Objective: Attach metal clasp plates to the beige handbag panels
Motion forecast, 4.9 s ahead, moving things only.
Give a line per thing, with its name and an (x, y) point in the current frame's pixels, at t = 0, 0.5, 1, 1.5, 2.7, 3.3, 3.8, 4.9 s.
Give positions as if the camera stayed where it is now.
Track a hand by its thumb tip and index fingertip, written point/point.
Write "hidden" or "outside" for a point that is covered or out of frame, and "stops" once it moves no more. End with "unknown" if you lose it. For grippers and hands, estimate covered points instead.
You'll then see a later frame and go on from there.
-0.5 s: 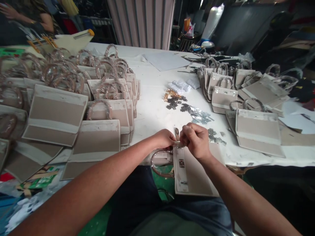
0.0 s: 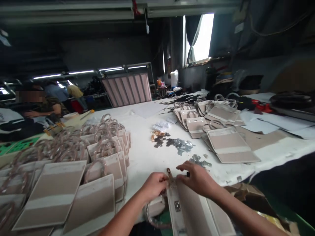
beige handbag panel with handle: (194, 210) (199, 173) (197, 146) hidden (193, 120) stops
beige handbag panel with handle: hidden hidden hidden hidden (193, 214) outside (159, 217) (160, 211)
rod-shaped hand tool: (192, 171) (219, 167) (243, 163) (264, 166) hidden hidden hidden (210, 201)
left hand: (171, 185)/(171, 187) (179, 155)/(164, 143) (192, 129)/(188, 128) unknown
right hand: (179, 176)/(177, 170) (221, 161)/(217, 167) (232, 140)/(226, 144) (254, 145)/(251, 150) (217, 194)/(202, 176) outside (189, 224)/(192, 230) (177, 195)/(174, 180)

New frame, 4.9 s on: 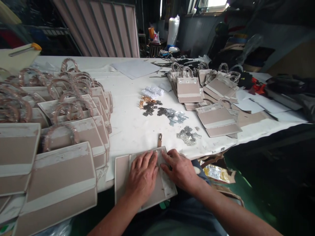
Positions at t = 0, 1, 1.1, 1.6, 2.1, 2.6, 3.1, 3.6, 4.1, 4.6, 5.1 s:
rod-shaped hand tool: (196, 170) hidden hidden hidden hidden hidden hidden hidden hidden (187, 191) hidden
square metal clasp plate: hidden (186, 139) (185, 142) (165, 169) stops
left hand: (155, 167)/(158, 154) (156, 169)/(158, 155) (156, 169)/(158, 155) (156, 169)/(158, 156) (156, 169)/(157, 156) (156, 169)/(158, 156) (160, 173)/(158, 156) stops
right hand: (163, 164)/(161, 151) (187, 139)/(186, 139) (185, 142)/(184, 140) (165, 171)/(164, 169) (167, 171)/(165, 170) (166, 170)/(165, 170) (167, 172)/(164, 168) (168, 172)/(166, 170) (168, 172)/(163, 169) (168, 173)/(165, 171) (167, 170)/(167, 173)

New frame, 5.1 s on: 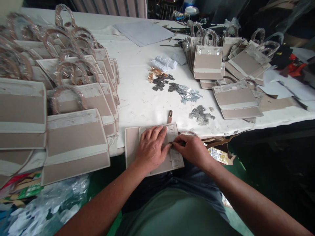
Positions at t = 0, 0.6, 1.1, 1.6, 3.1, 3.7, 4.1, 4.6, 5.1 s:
narrow metal clasp plate: hidden hidden hidden hidden hidden (183, 96) (185, 96) (168, 128) (169, 128)
left hand: (168, 144)/(167, 129) (168, 144)/(168, 128) (168, 144)/(167, 129) (168, 144)/(168, 129) (165, 143)/(166, 128) (162, 143)/(164, 128) (165, 145)/(164, 129) (167, 145)/(165, 129) (166, 142)/(165, 129)
right hand: (176, 144)/(175, 146) (175, 144)/(174, 145) (175, 143)/(172, 145) (175, 142)/(174, 143) (178, 144)/(175, 143) (186, 97)/(184, 98) (188, 96)/(186, 97) (171, 130)/(169, 131) (172, 130)/(170, 129)

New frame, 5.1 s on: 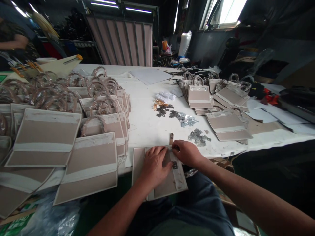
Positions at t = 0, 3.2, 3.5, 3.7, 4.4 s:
beige handbag panel with handle: (158, 173) (154, 168) (159, 174) (160, 172) (160, 175)
rod-shaped hand tool: hidden (161, 139) (168, 141) (167, 141) (176, 142)
left hand: (170, 162)/(169, 150) (153, 136)/(159, 146) (170, 149)/(164, 147) stops
right hand: (175, 150)/(173, 149) (150, 140)/(162, 146) (169, 129)/(174, 140) (173, 127)/(176, 140) (179, 128)/(182, 139)

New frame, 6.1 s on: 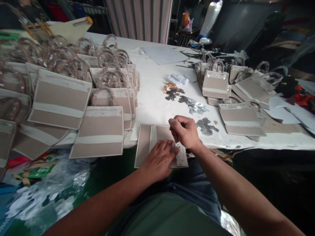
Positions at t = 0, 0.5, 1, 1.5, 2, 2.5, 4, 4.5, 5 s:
beige handbag panel with handle: (160, 146) (161, 148) (161, 147) (167, 148) (184, 168) (186, 161) (191, 161) (191, 149) (190, 149)
rod-shaped hand tool: (178, 132) (181, 136) (198, 141) hidden hidden hidden hidden (200, 131) (188, 136)
square metal clasp plate: (178, 145) (178, 145) (178, 145) hidden hidden hidden (171, 153) (174, 145) (175, 145)
narrow metal clasp plate: (177, 133) (177, 133) (177, 133) hidden hidden hidden (166, 168) (173, 160) (175, 160)
left hand: (176, 165)/(180, 150) (176, 163)/(179, 150) (174, 166)/(180, 151) (167, 146)/(164, 132) (174, 144)/(169, 135) (176, 136)/(174, 131) (170, 156)/(171, 155) (174, 147)/(173, 147) (175, 147)/(172, 150)
right hand: (167, 121)/(172, 134) (185, 121)/(186, 135) (205, 126)/(203, 140) (217, 151)/(212, 142) (221, 137)/(207, 131) (211, 136)/(203, 133) (178, 136)/(175, 135) (212, 113)/(209, 127) (203, 122)/(201, 134)

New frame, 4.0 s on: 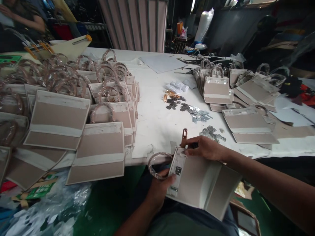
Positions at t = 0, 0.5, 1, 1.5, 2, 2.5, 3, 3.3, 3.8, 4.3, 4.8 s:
beige handbag panel with handle: (202, 182) (200, 165) (199, 165) (199, 168) (199, 171) (199, 167) (198, 166) (198, 167) (194, 164) stops
rod-shaped hand tool: hidden (213, 152) (197, 153) (180, 149) (189, 157) (201, 160) (210, 163) (213, 165) (208, 163) (206, 160) hidden
square metal clasp plate: (178, 170) (180, 160) (182, 159) (181, 161) (181, 162) (182, 161) stops
narrow metal clasp plate: (174, 189) (181, 177) (183, 177) (183, 178) (183, 181) (182, 179) stops
left hand: (177, 175)/(179, 172) (181, 164)/(179, 162) (182, 164)/(179, 165) (183, 165)/(180, 166) (182, 166)/(180, 167) (183, 166)/(179, 167) (168, 169)/(156, 158) (179, 163)/(181, 147) (176, 155)/(177, 142) (176, 156)/(178, 142) (173, 159)/(174, 142)
right hand: (185, 152)/(182, 150) (226, 131)/(223, 146) (212, 136)/(212, 149) (171, 139)/(181, 153) (195, 143)/(203, 158) (192, 144)/(198, 155) (187, 145)/(185, 147) (187, 145)/(185, 148) (184, 148)/(182, 146) (182, 151)/(180, 146) (208, 119)/(205, 119)

